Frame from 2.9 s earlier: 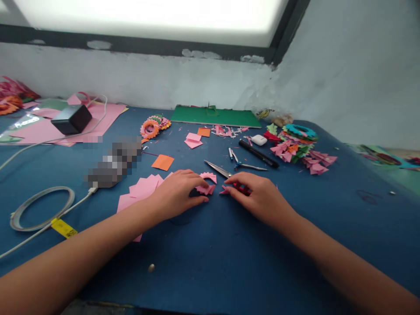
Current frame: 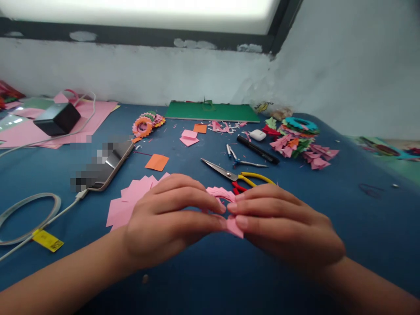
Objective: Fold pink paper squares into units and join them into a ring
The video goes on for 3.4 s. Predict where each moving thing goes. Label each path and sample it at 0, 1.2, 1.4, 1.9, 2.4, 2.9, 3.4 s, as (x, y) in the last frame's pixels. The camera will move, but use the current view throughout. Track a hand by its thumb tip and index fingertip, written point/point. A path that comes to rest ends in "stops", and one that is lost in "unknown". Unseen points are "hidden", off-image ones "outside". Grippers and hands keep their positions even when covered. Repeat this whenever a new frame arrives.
pink origami partial ring: (220, 202) (223, 221) (226, 227) (241, 234) (239, 247) (225, 226) (218, 224)
small folded pink paper unit: (234, 227) (221, 201) (222, 200) (226, 208) (223, 207) (224, 201) hidden
left hand: (219, 216)/(230, 235) (218, 209)/(226, 201) (219, 211)/(224, 200) (219, 209)/(233, 206) (219, 217)/(227, 220) (201, 199)/(234, 184) (220, 210)/(238, 209)
right hand: (235, 224)/(231, 236) (227, 199)/(221, 203) (226, 195)/(221, 200) (229, 196)/(232, 212) (221, 207)/(228, 224) (231, 199)/(229, 199) (222, 208)/(221, 204)

